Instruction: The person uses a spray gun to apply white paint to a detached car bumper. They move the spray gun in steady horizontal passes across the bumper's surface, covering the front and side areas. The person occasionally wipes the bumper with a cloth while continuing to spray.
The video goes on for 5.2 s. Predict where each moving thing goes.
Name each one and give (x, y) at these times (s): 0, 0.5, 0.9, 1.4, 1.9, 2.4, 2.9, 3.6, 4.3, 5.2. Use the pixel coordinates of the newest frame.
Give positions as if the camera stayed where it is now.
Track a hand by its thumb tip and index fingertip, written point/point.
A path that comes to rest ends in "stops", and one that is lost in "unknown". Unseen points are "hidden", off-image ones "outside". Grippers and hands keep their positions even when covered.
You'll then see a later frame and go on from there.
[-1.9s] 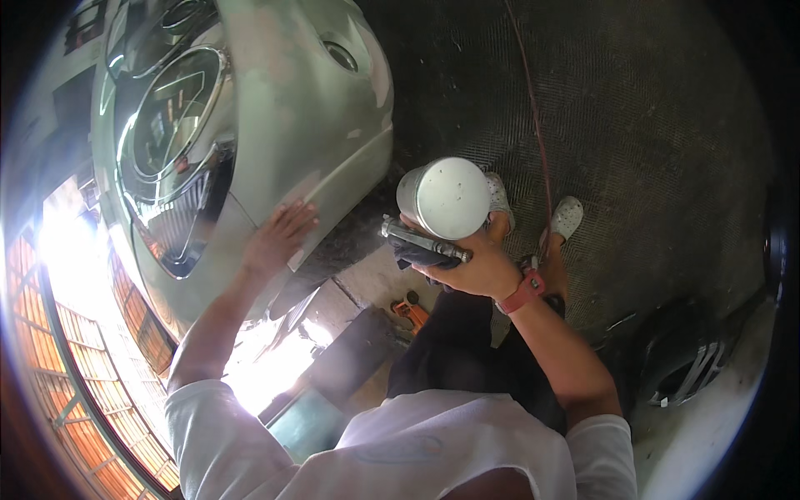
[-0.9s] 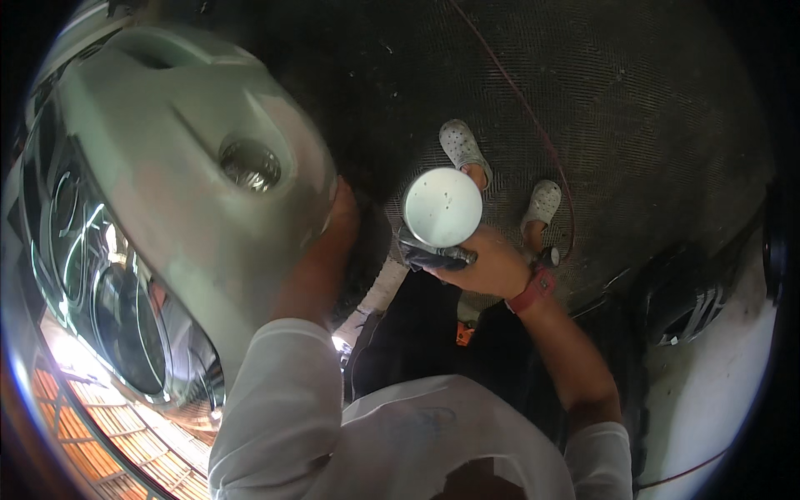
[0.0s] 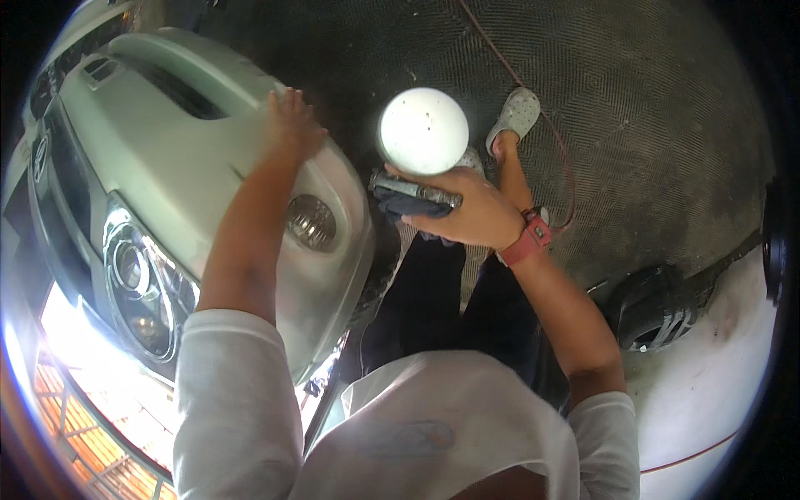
metal spray gun with paint cup: (420, 162) (420, 159) (410, 140) (410, 130) (413, 125) (417, 129) (434, 123) (415, 132) (269, 70) (196, 64)
dark blue-grey cloth: (406, 205) (414, 206) (396, 183) (393, 171) (396, 167) (403, 170) (419, 163) (400, 176) (276, 117) (205, 80)
left hand: (322, 131)/(309, 103) (341, 183)/(336, 164) (312, 141)/(315, 139) (311, 137)/(320, 123) (313, 140)/(320, 125) (313, 139)/(316, 126) (312, 135)/(314, 127) (372, 212)/(365, 181) (335, 144)/(299, 122) (282, 70)/(232, 104)
right hand: (417, 219)/(394, 171) (425, 219)/(393, 166) (406, 197)/(383, 148) (407, 189)/(387, 141) (400, 174)/(387, 133) (409, 188)/(391, 140) (422, 174)/(407, 129) (414, 193)/(389, 143) (280, 130)/(263, 93) (205, 81)/(202, 73)

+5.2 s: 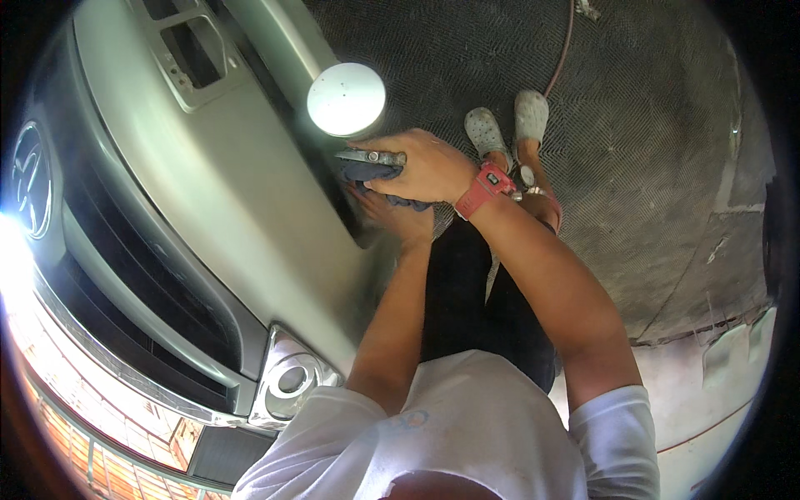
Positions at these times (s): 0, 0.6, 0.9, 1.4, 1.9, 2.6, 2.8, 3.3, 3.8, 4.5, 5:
metal spray gun with paint cup: (356, 127) (317, 39) outside outside outside hidden hidden hidden hidden hidden hidden
dark blue-grey cloth: (370, 172) (326, 77) (291, 28) outside outside hidden hidden hidden hidden hidden hidden
left hand: (418, 178)/(353, 174) (340, 83)/(293, 93) (321, 47)/(272, 62) outside/(242, 10) outside outside outside outside outside outside unknown
right hand: (377, 185)/(358, 146) (329, 88)/(311, 56) (298, 34)/(284, 12) outside outside unknown

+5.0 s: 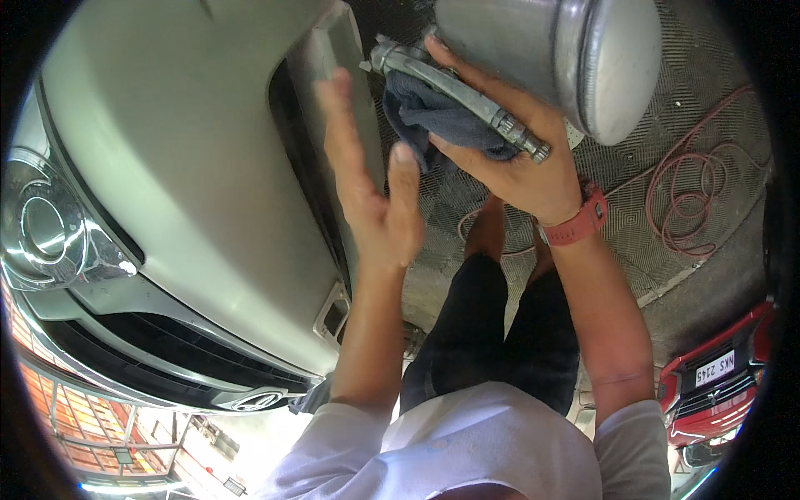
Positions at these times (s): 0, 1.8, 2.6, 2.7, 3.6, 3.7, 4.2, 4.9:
metal spray gun with paint cup: (500, 81) outside (441, 53) (454, 54) (498, 70) (510, 53) (513, 50) (466, 77)
dark blue-grey cloth: (435, 120) (437, 30) (386, 184) (398, 184) (456, 163) (464, 127) (482, 88) (460, 129)
left hand: (418, 146)/(332, 84) (381, 61)/(364, 31) (262, 140)/(258, 79) (236, 107)/(231, 47) (313, 91)/(310, 40) (325, 68)/(321, 25) (346, 37)/(334, 12) (405, 183)/(398, 162)
right hand: (440, 136)/(433, 49) (435, 50)/outside (394, 215)/(334, 68) (404, 218)/(349, 70) (457, 195)/(433, 82) (466, 163)/(446, 59) (483, 112)/(477, 47) (465, 145)/(441, 92)

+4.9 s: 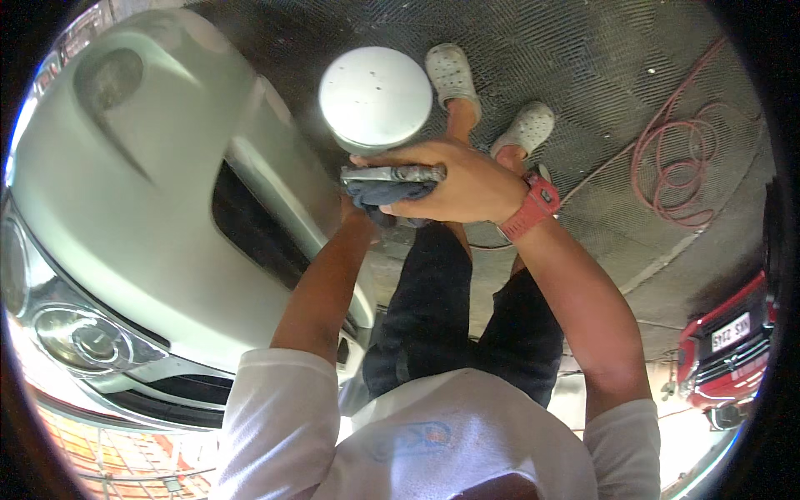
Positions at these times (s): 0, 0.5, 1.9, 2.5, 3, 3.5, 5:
metal spray gun with paint cup: (382, 137) (356, 91) (377, 117) (425, 26) (427, 70) (404, 134) (409, 133)
dark blue-grey cloth: (385, 194) (349, 142) (392, 154) (399, 61) (273, 62) (333, 166) (373, 266)
left hand: (380, 209)/(371, 189) (371, 101)/(381, 85) (370, 183)/(361, 146) (369, 65)/(370, 44) (262, 101)/(233, 96) (326, 194)/(301, 188) (372, 281)/(359, 275)
right hand: (392, 207)/(361, 161) (362, 155)/(338, 114) (389, 159)/(354, 132) (421, 73)/(398, 15) (431, 104)/(412, 59) (414, 159)/(393, 132) (433, 154)/(430, 123)

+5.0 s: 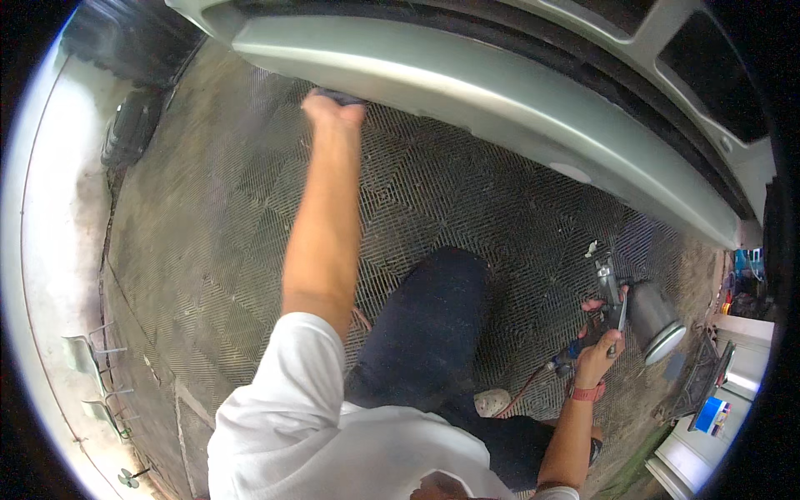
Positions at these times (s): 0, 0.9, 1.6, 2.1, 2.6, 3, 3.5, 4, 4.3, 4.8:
metal spray gun with paint cup: (628, 310) (625, 313) (673, 350) (681, 337) (667, 311) (666, 311) (667, 284) (644, 296) (580, 277) (568, 316)
dark blue-grey cloth: (339, 96) (387, 119) (656, 225) (653, 337) (628, 338) (631, 331) (622, 311) (605, 301) (543, 290) hidden
left hand: (314, 83)/(331, 65) (373, 93)/(393, 78) (658, 192)/(670, 196) (675, 319)/(664, 325) (646, 211)/(642, 185) (627, 186)/(628, 164) (598, 182)/(599, 158) (621, 201)/(618, 171) (570, 190)/(560, 157) (566, 186)/(560, 179)
right hand: (616, 331)/(605, 316) (618, 337)/(614, 288) (670, 351)/(672, 322) (668, 328)/(680, 315) (643, 323)/(661, 294) (643, 312)/(665, 287) (644, 291)/(661, 268) (619, 284)/(648, 273) (550, 275)/(581, 248) (548, 304)/(569, 284)

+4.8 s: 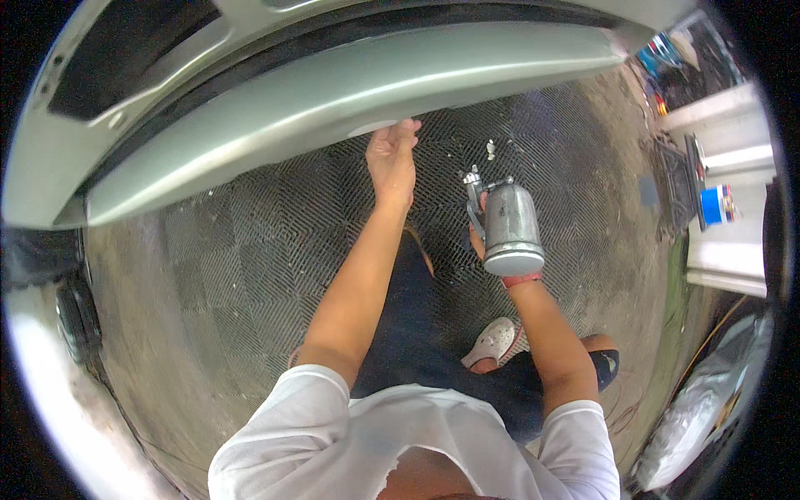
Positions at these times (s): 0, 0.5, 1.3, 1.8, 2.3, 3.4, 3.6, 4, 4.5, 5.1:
metal spray gun with paint cup: (498, 222) (487, 222) (496, 206) (502, 198) (552, 177) (498, 205) (505, 226) (425, 232) (304, 267) (282, 250)
dark blue-grey cloth: hidden hidden (448, 239) (472, 234) (514, 204) (451, 243) (450, 247) (378, 267) (288, 313) (280, 301)
left hand: (407, 119)/(404, 114) (393, 123)/(391, 116) (383, 122)/(381, 115) (353, 124)/(354, 115) (347, 122)/(338, 113) (362, 111)/(385, 89) (321, 119)/(342, 78) (192, 195)/(198, 148) (120, 228)/(126, 188) (149, 203)/(173, 164)
right hand: (472, 225)/(478, 195) (456, 220)/(465, 192) (455, 229)/(474, 184) (473, 224)/(483, 177) (524, 187)/(539, 152) (458, 230)/(469, 178) (451, 246)/(466, 194) (389, 259)/(382, 208) (293, 304)/(261, 251) (285, 288)/(243, 242)

